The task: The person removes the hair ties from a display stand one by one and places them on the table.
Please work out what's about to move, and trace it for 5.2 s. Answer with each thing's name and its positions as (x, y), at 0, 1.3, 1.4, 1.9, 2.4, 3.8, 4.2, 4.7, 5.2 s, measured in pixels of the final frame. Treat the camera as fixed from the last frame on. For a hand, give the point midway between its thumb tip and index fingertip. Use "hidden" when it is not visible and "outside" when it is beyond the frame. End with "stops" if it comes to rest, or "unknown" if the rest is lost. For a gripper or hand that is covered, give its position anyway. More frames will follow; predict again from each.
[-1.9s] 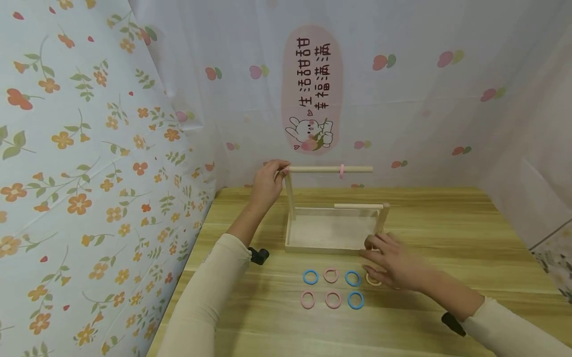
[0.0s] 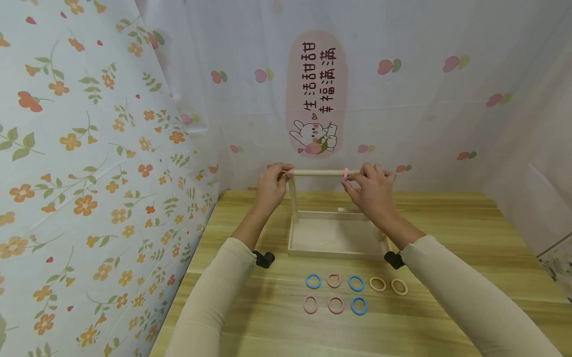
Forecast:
pink hair tie: (346, 175) (364, 173) (366, 174) (373, 174) (378, 175) (376, 195) (370, 207) (371, 219) (374, 231)
right hand: (349, 181) (369, 178) (371, 178) (378, 179) (384, 181) (384, 201) (381, 212) (381, 225) (380, 236)

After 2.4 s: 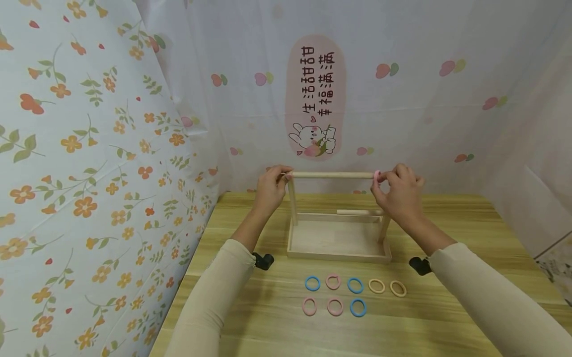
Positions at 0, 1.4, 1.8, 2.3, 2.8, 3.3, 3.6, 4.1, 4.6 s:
pink hair tie: (376, 178) (374, 197) (368, 209) (369, 221) (373, 232) (374, 242) (374, 250) (373, 264) (373, 287)
right hand: (382, 183) (382, 203) (379, 214) (379, 227) (379, 238) (380, 247) (381, 255) (379, 273) (378, 295)

